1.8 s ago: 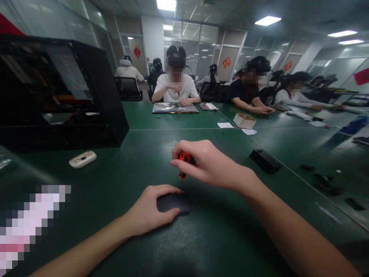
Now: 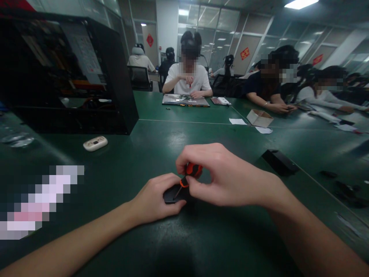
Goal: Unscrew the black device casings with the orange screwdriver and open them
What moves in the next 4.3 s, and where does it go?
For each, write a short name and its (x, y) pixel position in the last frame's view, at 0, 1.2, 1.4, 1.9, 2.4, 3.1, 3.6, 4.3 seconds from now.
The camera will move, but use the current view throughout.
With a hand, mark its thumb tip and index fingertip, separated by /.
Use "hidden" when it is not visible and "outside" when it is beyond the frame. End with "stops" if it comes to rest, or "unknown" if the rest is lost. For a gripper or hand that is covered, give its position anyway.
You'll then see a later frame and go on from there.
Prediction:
orange and black screwdriver: (185, 181) (181, 185) (189, 186) (232, 177) (222, 180) (216, 176) stops
right hand: (189, 178)/(183, 179) (184, 185)/(166, 180) (184, 178)/(201, 177) (233, 163)/(243, 174) (223, 167)/(233, 177) (215, 165)/(221, 171) (212, 168)/(219, 177) (213, 167)/(220, 174)

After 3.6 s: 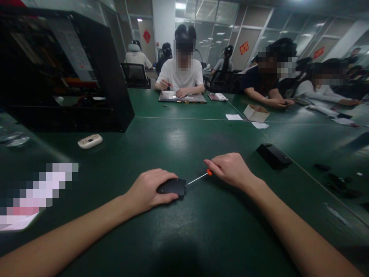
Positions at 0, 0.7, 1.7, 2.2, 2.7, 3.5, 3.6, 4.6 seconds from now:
orange and black screwdriver: (209, 172) (208, 171) (190, 172) (190, 173) (187, 174) (191, 175) (189, 175) (193, 174)
flat black casing cover: (171, 186) (171, 186) (170, 183) (170, 181) stops
left hand: (177, 195)/(177, 179) (177, 194)/(178, 180) (171, 195)/(175, 173) (172, 191)/(174, 176) stops
right hand: (204, 162)/(212, 171) (205, 161)/(213, 168) (197, 176)/(190, 168) (199, 176)/(191, 168) (199, 177)/(190, 170) (202, 176)/(195, 169) (199, 176)/(192, 169) (203, 172)/(195, 171)

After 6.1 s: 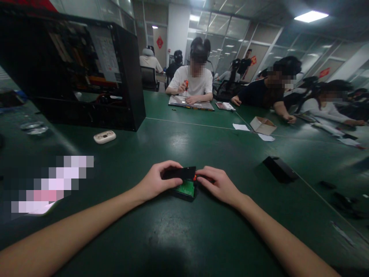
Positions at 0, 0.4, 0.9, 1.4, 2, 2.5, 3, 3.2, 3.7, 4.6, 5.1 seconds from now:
orange and black screwdriver: (195, 178) (192, 196) stops
black casing with green circuit board: (182, 189) (182, 189) (174, 189) (276, 189) (327, 220) stops
flat black casing cover: (179, 173) (164, 152) (166, 153) (171, 160) (181, 184) (183, 195) (336, 207) (342, 213) (321, 211) outside (347, 216)
left hand: (184, 182)/(183, 170) (164, 149)/(171, 153) (168, 152)/(174, 156) (179, 165)/(179, 160) (183, 183)/(194, 174) (186, 194)/(197, 182) (187, 196)/(196, 193) (187, 198)/(196, 196) (187, 197)/(194, 197) (184, 203)/(192, 205) (186, 202)/(194, 204)
right hand: (198, 179)/(193, 176) (192, 185)/(188, 173) (172, 198)/(169, 184) (270, 194)/(272, 176) (256, 199)/(256, 179) (200, 202)/(192, 188) (330, 202)/(331, 199) (312, 198)/(315, 195) (314, 206)/(311, 198) (314, 216)/(304, 196) (309, 176)/(302, 189)

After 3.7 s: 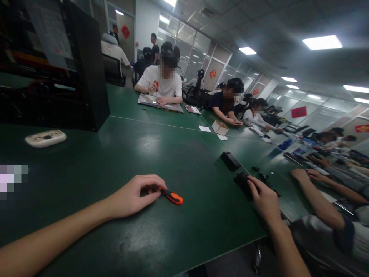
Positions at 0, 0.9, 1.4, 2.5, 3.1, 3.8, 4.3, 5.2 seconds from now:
orange and black screwdriver: (164, 192) (164, 192) (164, 192) (165, 192) (143, 163) (151, 163) (164, 151) (174, 156)
flat black casing cover: (247, 181) (263, 195) (255, 180) (252, 171) (250, 176) stops
black casing with green circuit board: (230, 162) (230, 162) (230, 162) (230, 162) (203, 168) (161, 179) (164, 179) (163, 183)
flat black casing cover: (232, 158) (232, 158) (232, 158) (232, 158) (204, 165) (161, 174) (164, 175) (163, 179)
left hand: (160, 193)/(168, 191) (158, 199)/(166, 199) (159, 197)/(167, 197) (161, 192)/(168, 191) (146, 165)/(148, 160) (148, 167)/(151, 164) (157, 179)/(162, 170) (157, 187)/(167, 175)
right hand: (248, 182)/(247, 177) (248, 189)/(244, 177) (246, 163)/(243, 172) (241, 171)/(239, 174) unknown

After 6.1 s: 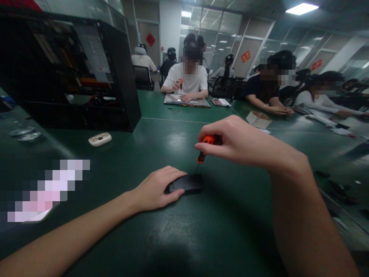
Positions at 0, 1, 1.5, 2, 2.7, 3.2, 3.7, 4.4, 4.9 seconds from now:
orange and black screwdriver: (201, 158) (193, 170) (193, 173) (234, 171) (220, 174) (220, 175) (217, 175) (214, 176) (210, 180)
left hand: (183, 191)/(189, 176) (182, 193)/(187, 176) (181, 192)/(188, 177) (185, 192)/(191, 178) (185, 193)/(190, 179) (190, 198)/(193, 179) stops
right hand: (197, 147)/(202, 151) (195, 164)/(191, 167) (200, 171)/(191, 178) (236, 157)/(249, 171) (223, 161)/(233, 174) (222, 162)/(231, 174) (214, 161)/(222, 175) (212, 161)/(220, 175) (208, 171)/(214, 180)

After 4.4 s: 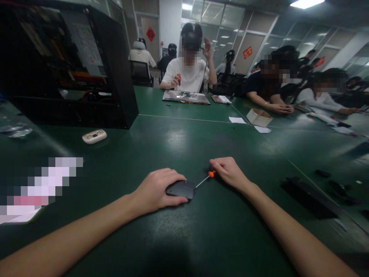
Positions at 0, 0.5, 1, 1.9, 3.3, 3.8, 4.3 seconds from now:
orange and black screwdriver: (212, 175) (208, 180) (205, 175) (195, 175) (184, 181) stops
black casing with green circuit board: (180, 192) (180, 191) (178, 190) (178, 184) (196, 168) (278, 157) (274, 160)
flat black casing cover: (180, 189) (180, 187) (177, 184) (176, 178) (167, 157) (177, 172) (179, 175)
left hand: (186, 200)/(186, 182) (186, 199)/(187, 181) (178, 195)/(181, 179) (180, 188)/(180, 172) (172, 161)/(173, 155) (181, 180)/(183, 167) (181, 181)/(185, 166)
right hand: (210, 160)/(218, 174) (205, 170)/(212, 179) (204, 177)/(210, 174) (196, 180)/(194, 175) (204, 174)/(202, 155) (276, 157)/(282, 156) (201, 173)/(197, 155)

